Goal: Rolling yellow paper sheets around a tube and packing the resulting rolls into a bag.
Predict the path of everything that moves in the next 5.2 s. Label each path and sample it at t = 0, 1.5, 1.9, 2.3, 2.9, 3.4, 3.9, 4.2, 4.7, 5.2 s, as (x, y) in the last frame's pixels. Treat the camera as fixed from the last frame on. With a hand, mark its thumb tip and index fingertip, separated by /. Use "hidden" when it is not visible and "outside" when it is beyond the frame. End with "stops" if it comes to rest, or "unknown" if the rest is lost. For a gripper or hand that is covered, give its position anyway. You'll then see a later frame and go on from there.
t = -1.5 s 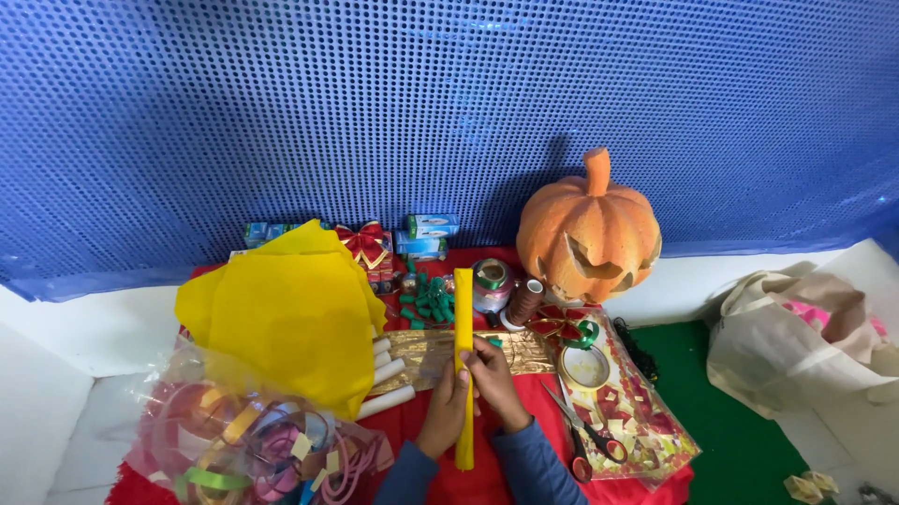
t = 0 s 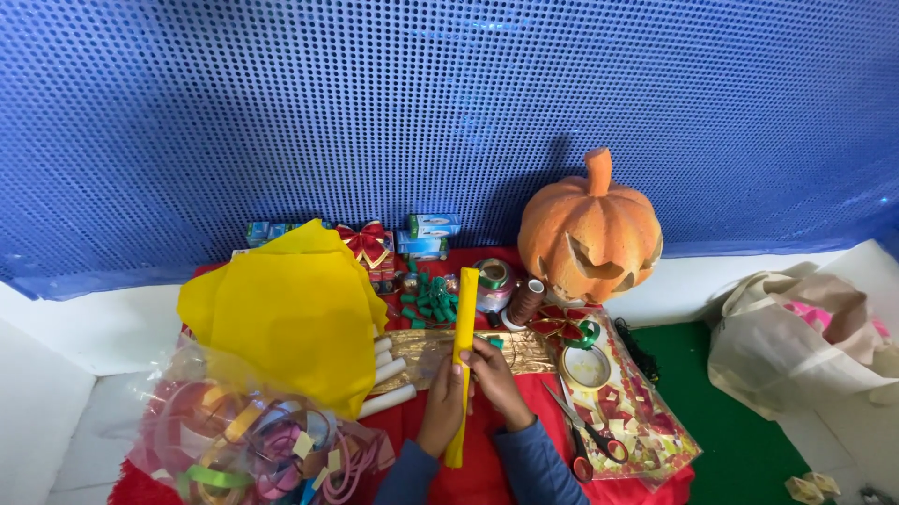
yellow paper-wrapped tube: (462, 365) (459, 366) (457, 366) (457, 365) (459, 365) (460, 364) (459, 364) (459, 364) (440, 359) (420, 341)
left hand: (457, 363)/(473, 356) (456, 359)/(473, 354) (451, 356)/(473, 353) (452, 356)/(474, 358) (458, 361)/(465, 345) (463, 368)/(463, 354) (460, 366)/(468, 355) (450, 361)/(474, 351) (429, 348)/(457, 345) (418, 348)/(425, 324)
right hand: (459, 352)/(452, 352) (458, 356)/(446, 349) (460, 361)/(445, 344) (457, 357)/(444, 349) (456, 355)/(447, 348) (462, 356)/(450, 345) (462, 352)/(459, 358) (483, 330)/(462, 351) (479, 332)/(448, 345) (448, 364)/(440, 351)

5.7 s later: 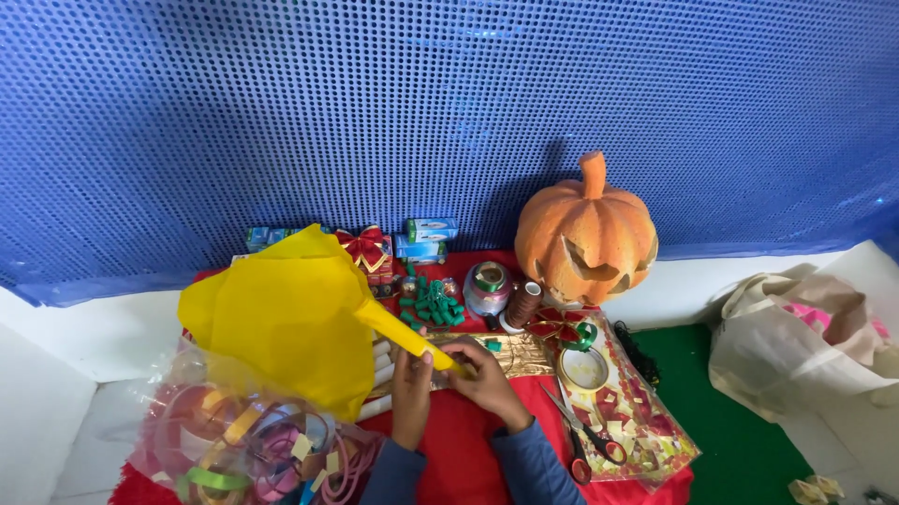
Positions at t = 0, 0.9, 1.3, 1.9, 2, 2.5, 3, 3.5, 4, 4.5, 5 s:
yellow paper-wrapped tube: (410, 341) (409, 350) (415, 351) (413, 353) (412, 353) (418, 350) (434, 352) (425, 358) (419, 357) (416, 358) (430, 370)
left hand: (426, 355)/(419, 328) (403, 352)/(410, 341) (411, 357)/(408, 342) (415, 360)/(411, 343) (416, 359)/(411, 343) (417, 354)/(421, 336) (431, 356)/(435, 339) (430, 357)/(429, 345) (424, 355)/(425, 343) (426, 355)/(424, 344) (447, 367)/(446, 353)
right hand: (448, 372)/(439, 350) (477, 341)/(483, 337) (485, 342)/(510, 334) (487, 338)/(491, 329) (486, 338)/(492, 330) (483, 337)/(494, 320) (496, 332)/(508, 321) (493, 333)/(501, 319) (493, 334)/(497, 324) (496, 333)/(494, 323) (507, 328)/(503, 321)

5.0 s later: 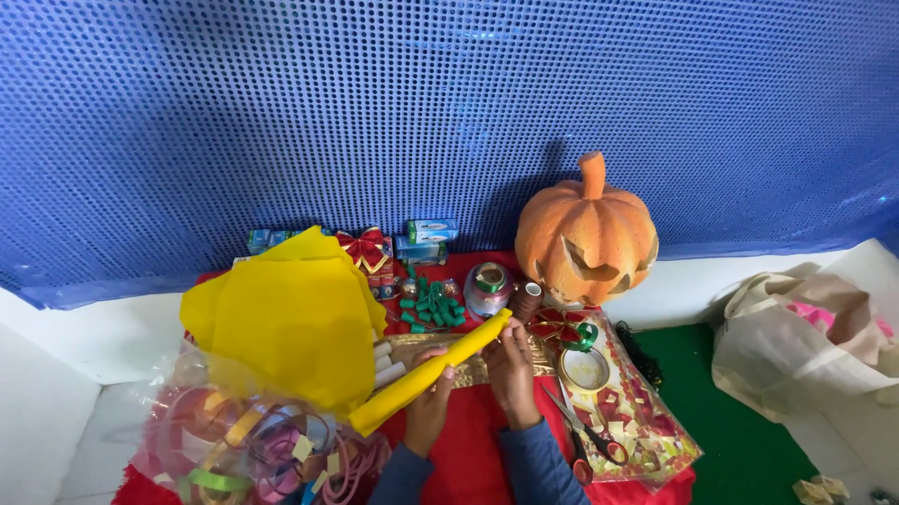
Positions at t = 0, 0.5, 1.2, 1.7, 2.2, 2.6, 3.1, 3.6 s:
yellow paper-wrapped tube: (431, 370) (444, 345) (513, 412) (465, 418) (469, 419) (476, 429) (469, 417) (468, 416)
left hand: (448, 368)/(446, 354) (460, 373)/(457, 359) (466, 370)/(473, 384) (474, 380)/(488, 382) (476, 385)/(490, 403) (488, 392)/(502, 410) (477, 383)/(491, 399) (476, 381)/(490, 397)
right hand: (507, 328)/(504, 322) (513, 326)/(520, 319) (513, 338)/(514, 327) (494, 331)/(482, 340) (508, 333)/(493, 347) (523, 333)/(508, 356) (531, 328)/(510, 329) (510, 330)/(496, 327)

